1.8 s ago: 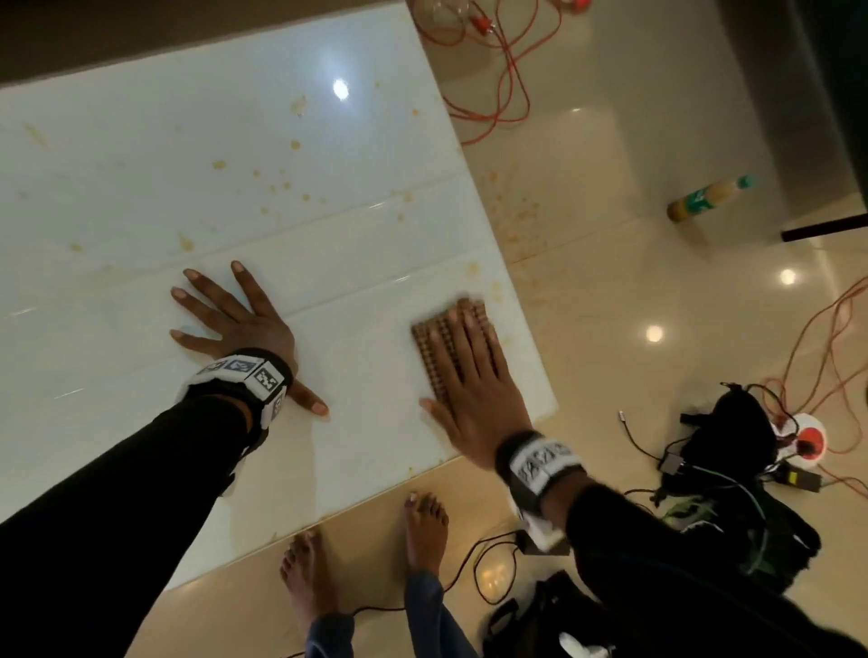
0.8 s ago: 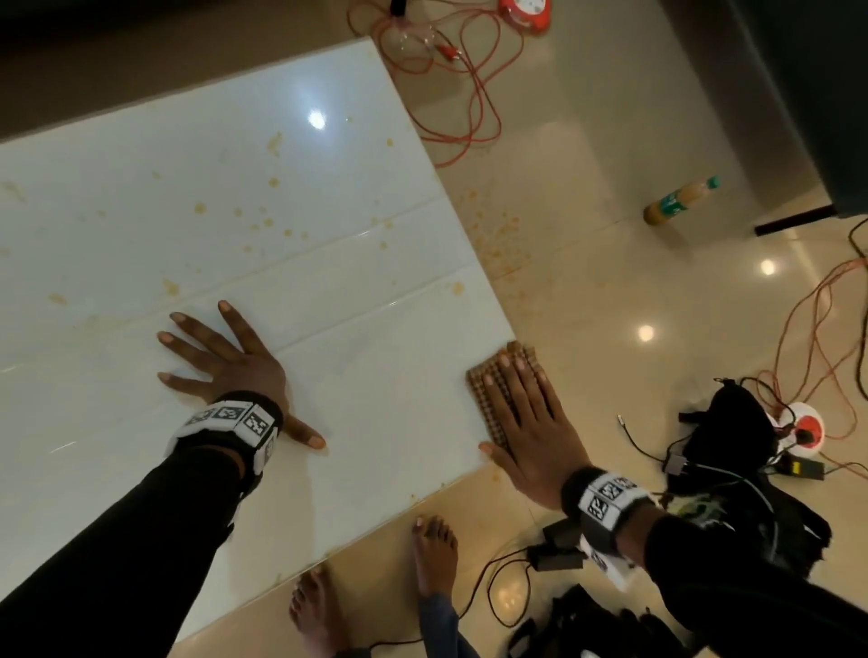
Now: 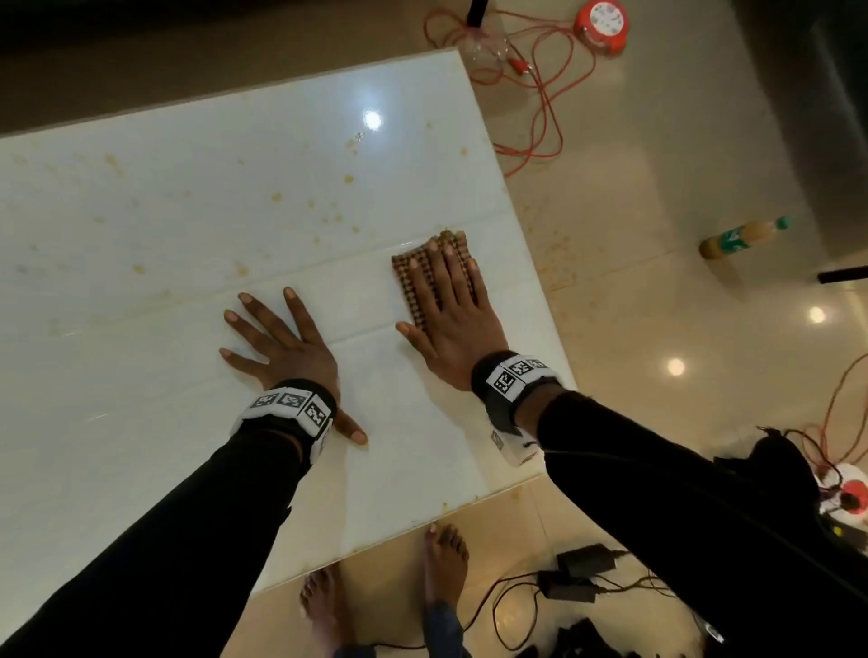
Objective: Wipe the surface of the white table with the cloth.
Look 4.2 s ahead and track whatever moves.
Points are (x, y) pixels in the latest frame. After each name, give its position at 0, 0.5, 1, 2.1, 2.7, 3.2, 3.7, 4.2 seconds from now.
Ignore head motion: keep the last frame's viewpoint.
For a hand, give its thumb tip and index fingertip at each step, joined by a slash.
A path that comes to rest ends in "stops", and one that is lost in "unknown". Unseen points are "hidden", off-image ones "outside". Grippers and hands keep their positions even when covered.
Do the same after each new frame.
brown checkered cloth: (435, 278) (428, 260) (488, 247) (441, 81) (443, 96) (436, 68) (399, 89) (374, 127)
right hand: (406, 323)/(423, 266) (394, 302)/(416, 243) (453, 280)/(478, 230) (409, 123)/(422, 75) (410, 143)/(422, 93) (402, 110)/(421, 63) (367, 135)/(378, 87) (336, 174)/(353, 121)

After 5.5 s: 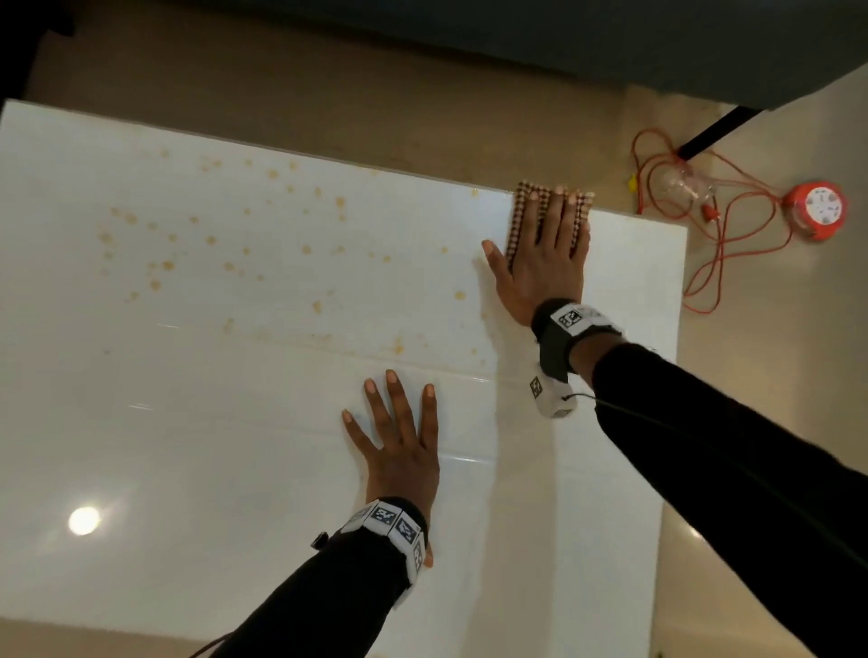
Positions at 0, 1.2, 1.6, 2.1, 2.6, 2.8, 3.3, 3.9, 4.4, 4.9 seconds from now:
brown checkered cloth: (549, 225) (479, 216) (457, 261) (402, 344) (388, 332) (392, 286) (364, 345) (336, 325) (308, 320) (294, 194)
right hand: (489, 242)/(535, 205) (422, 246)/(467, 199) (410, 303)/(442, 247) (363, 398)/(384, 330) (334, 371)/(372, 304) (330, 319)/(377, 263) (303, 381)/(352, 321) (279, 367)/(323, 301) (254, 365)/(294, 296) (235, 220)/(285, 174)

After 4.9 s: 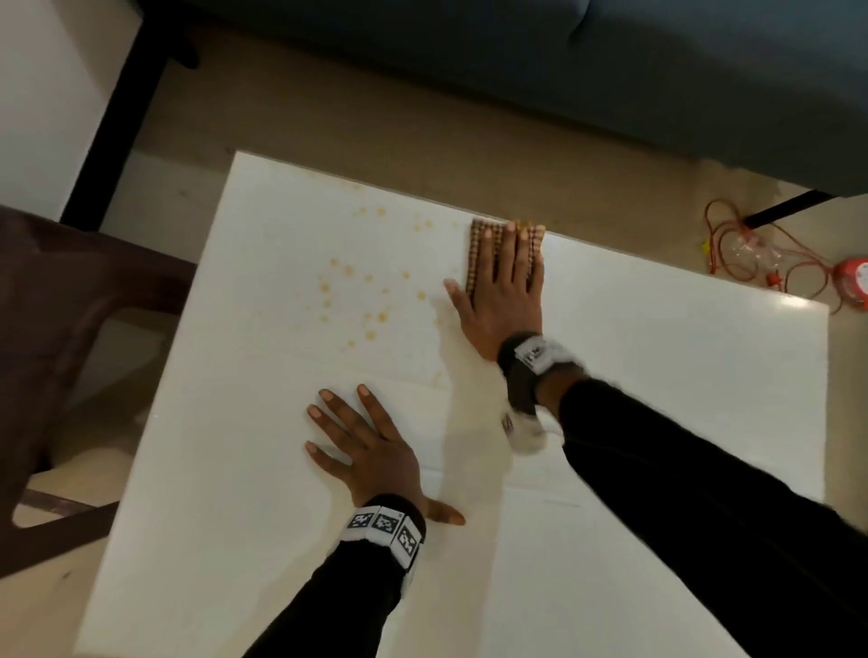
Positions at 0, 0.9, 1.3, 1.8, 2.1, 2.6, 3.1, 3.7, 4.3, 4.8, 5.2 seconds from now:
brown checkered cloth: (506, 259) (439, 332) (427, 360) (431, 233) (383, 291) (355, 359) (353, 298) (310, 316) (296, 296) (301, 230) (263, 177)
left hand: (481, 505)/(346, 398) (309, 438)/(165, 335) (309, 436)/(163, 331) (308, 436)/(169, 333) (310, 432)/(164, 333) (308, 431)/(163, 334) (306, 433)/(171, 336) (251, 460)/(130, 333) (239, 468)/(175, 368) (244, 465)/(158, 359) (241, 459)/(152, 360)
right hand: (451, 280)/(489, 238) (397, 382)/(424, 322) (376, 386)/(415, 328) (372, 253)/(419, 209) (344, 349)/(369, 284) (308, 403)/(340, 340) (296, 319)/(347, 268) (251, 339)/(302, 286) (238, 315)/(292, 266) (244, 250)/(296, 206) (211, 209)/(254, 165)

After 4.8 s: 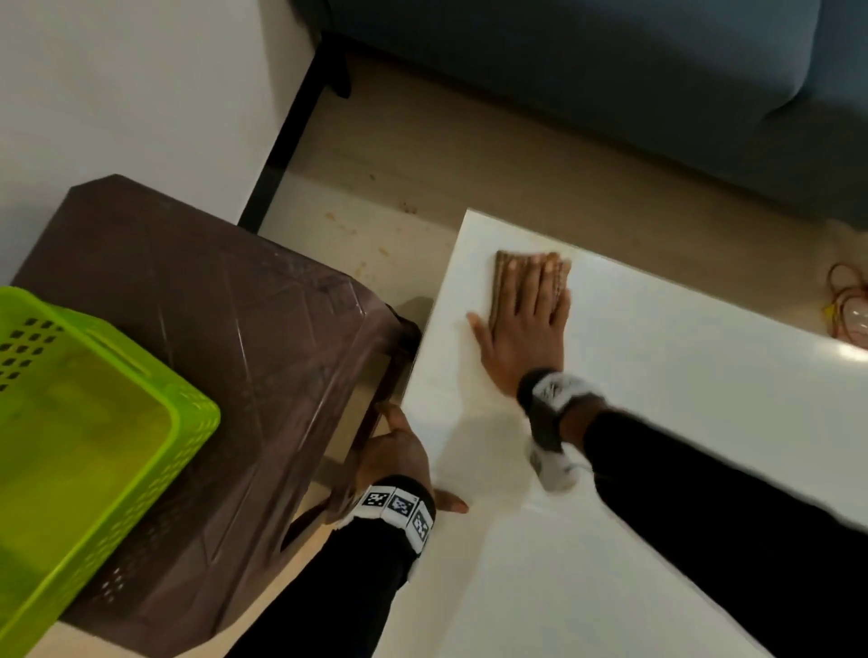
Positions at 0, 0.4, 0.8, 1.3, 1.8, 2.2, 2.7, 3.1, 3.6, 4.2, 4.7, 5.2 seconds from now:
brown checkered cloth: (530, 292) (500, 239) (439, 374) (447, 407) (477, 280) (655, 291) outside outside (768, 435) outside (710, 478) outside
left hand: (470, 514)/(381, 398) (467, 507)/(375, 398) (467, 507)/(371, 388) (454, 490)/(379, 382) (479, 510)/(449, 364) (629, 499)/(617, 352) (688, 496)/(729, 358) (684, 498)/(723, 358) (666, 481)/(700, 366) (615, 504)/(641, 365) (617, 487)/(659, 376) (629, 516)/(661, 394)
right hand: (477, 307)/(518, 266) (450, 265)/(484, 224) (420, 431)/(417, 374) (433, 462)/(427, 401) (447, 325)/(457, 272) (619, 322)/(637, 276) outside outside (722, 440)/(763, 405) outside (677, 505)/(705, 456) outside

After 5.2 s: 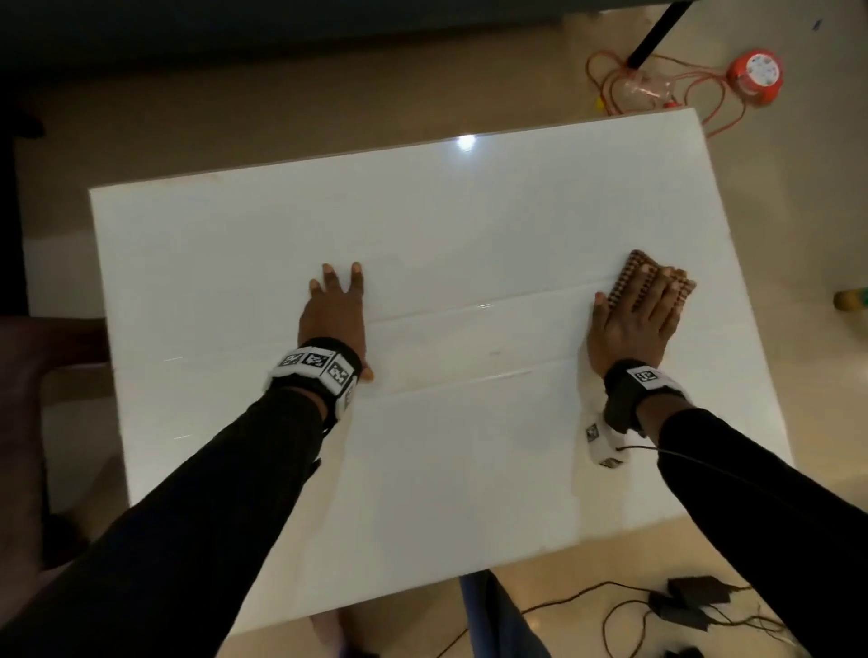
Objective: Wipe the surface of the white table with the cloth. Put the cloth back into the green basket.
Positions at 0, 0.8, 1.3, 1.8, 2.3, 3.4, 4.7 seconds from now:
brown checkered cloth: (648, 293) (191, 475) (277, 477) (435, 487) (777, 439) hidden hidden
left hand: (372, 380)/(352, 262) (161, 574)/(141, 497) (146, 570)/(140, 503) (349, 515)/(332, 466) (513, 514)/(473, 454) unknown
right hand: (605, 296)/(641, 274) (185, 525)/(172, 470) (255, 506)/(273, 449) (413, 528)/(415, 476) (759, 450)/(782, 416) unknown

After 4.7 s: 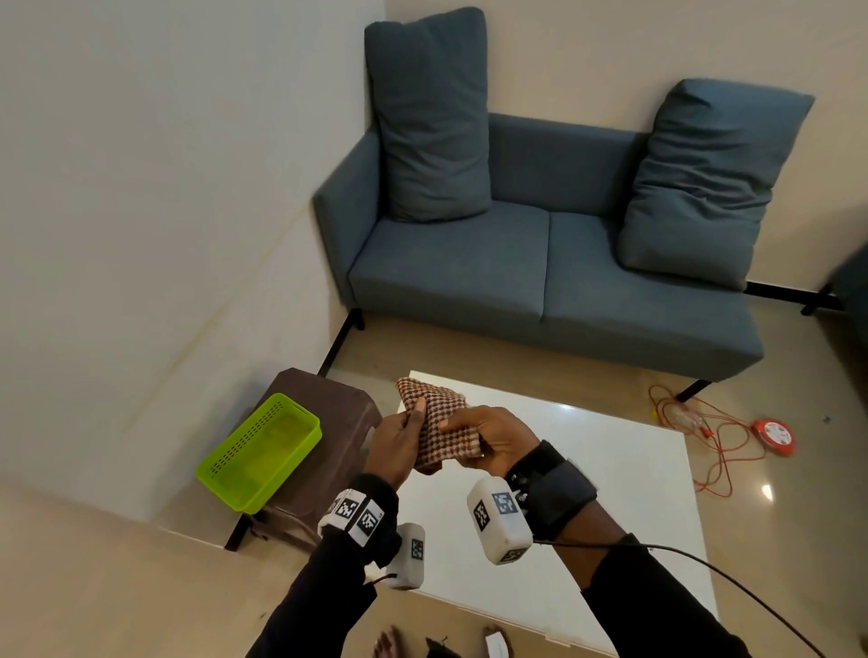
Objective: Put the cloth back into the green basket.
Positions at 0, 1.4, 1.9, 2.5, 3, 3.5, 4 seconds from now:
brown checkered cloth: (439, 425) (404, 406) (392, 419) (388, 401) (364, 385) (269, 452) (262, 453)
left hand: (423, 396)/(432, 421) (394, 389)/(378, 380) (364, 419)/(351, 397) (342, 374)/(393, 409) (336, 375)/(346, 370) (244, 453)/(249, 458) (241, 468)/(244, 470)
right hand: (438, 430)/(447, 424) (431, 391)/(424, 399) (413, 421)/(414, 389) (409, 386)/(409, 377) (410, 361)/(384, 390) (287, 442)/(286, 426) (270, 441)/(269, 437)

